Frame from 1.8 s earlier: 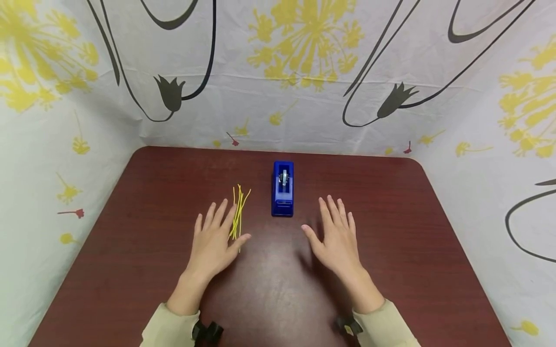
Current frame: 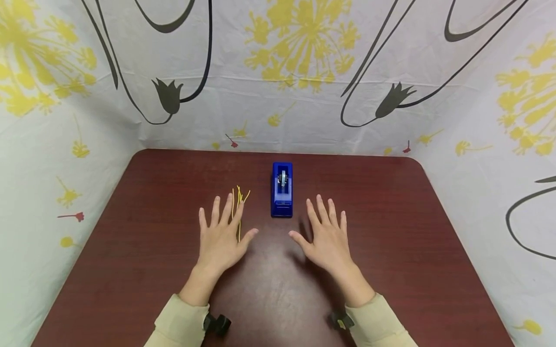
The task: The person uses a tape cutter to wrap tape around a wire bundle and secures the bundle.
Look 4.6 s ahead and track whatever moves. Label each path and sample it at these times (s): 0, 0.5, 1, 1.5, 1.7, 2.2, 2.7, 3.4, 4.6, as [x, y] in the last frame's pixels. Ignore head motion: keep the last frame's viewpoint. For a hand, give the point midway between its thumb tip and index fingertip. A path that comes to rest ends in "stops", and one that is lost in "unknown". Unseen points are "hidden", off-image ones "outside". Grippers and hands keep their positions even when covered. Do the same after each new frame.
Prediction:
left hand: [255, 215] [256, 214] [259, 217] [266, 216] [269, 215] [273, 212] [276, 210] [280, 207] [282, 206]
right hand: [304, 216] [304, 214] [301, 212] [297, 210] [297, 208] [297, 207] [294, 206] [291, 203] [287, 205]

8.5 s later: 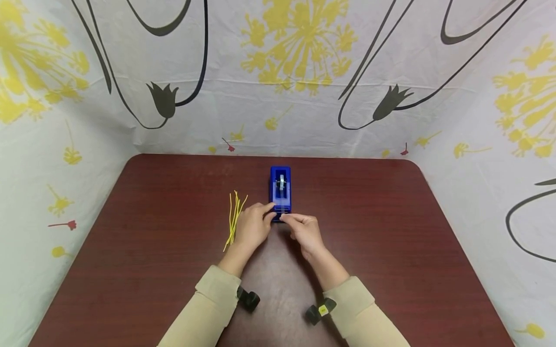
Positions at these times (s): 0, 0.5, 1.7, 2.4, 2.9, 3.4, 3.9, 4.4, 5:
right hand: [286, 216] [286, 218] [286, 223] [287, 226] [288, 227] [287, 229] [288, 232] [291, 225] [287, 222]

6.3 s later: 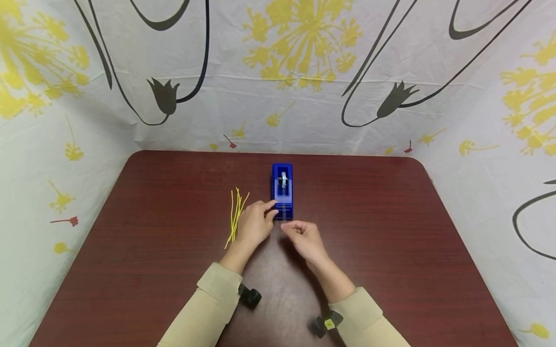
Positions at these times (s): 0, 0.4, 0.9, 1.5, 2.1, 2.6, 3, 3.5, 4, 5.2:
strip of clear tape: [284, 205] [285, 207] [284, 208] [284, 209] [284, 210] [284, 211] [283, 213] stops
right hand: [287, 228] [286, 230] [286, 232] [287, 236] [286, 238] [287, 239] [285, 242] [285, 243] [284, 248] [283, 252]

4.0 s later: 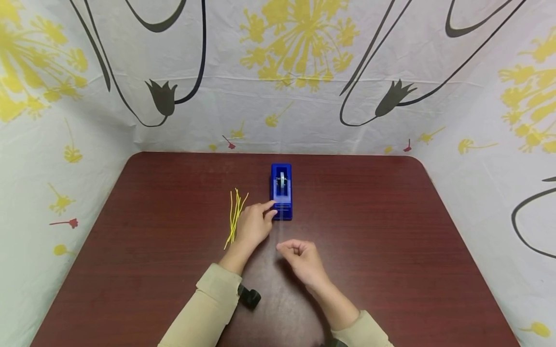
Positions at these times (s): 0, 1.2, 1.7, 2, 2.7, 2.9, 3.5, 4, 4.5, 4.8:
left hand: [281, 205] [280, 205] [281, 205] [281, 205] [281, 205] [280, 204] [267, 208] [259, 212] [247, 215] [243, 220]

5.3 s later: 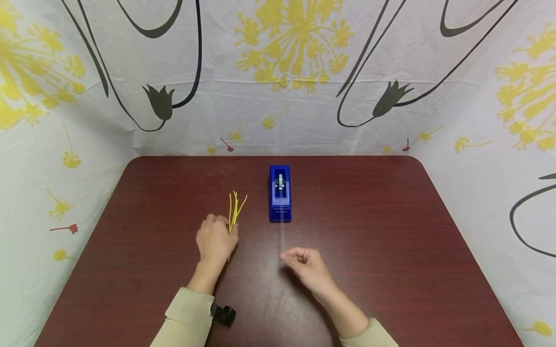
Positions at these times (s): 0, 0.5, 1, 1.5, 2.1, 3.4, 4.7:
bundle of yellow wires: [232, 225] [228, 222] [228, 222] [225, 219] [224, 217] [228, 224] [233, 236]
left hand: [236, 225] [232, 226] [231, 227] [227, 223] [227, 225] [231, 232] [239, 243]

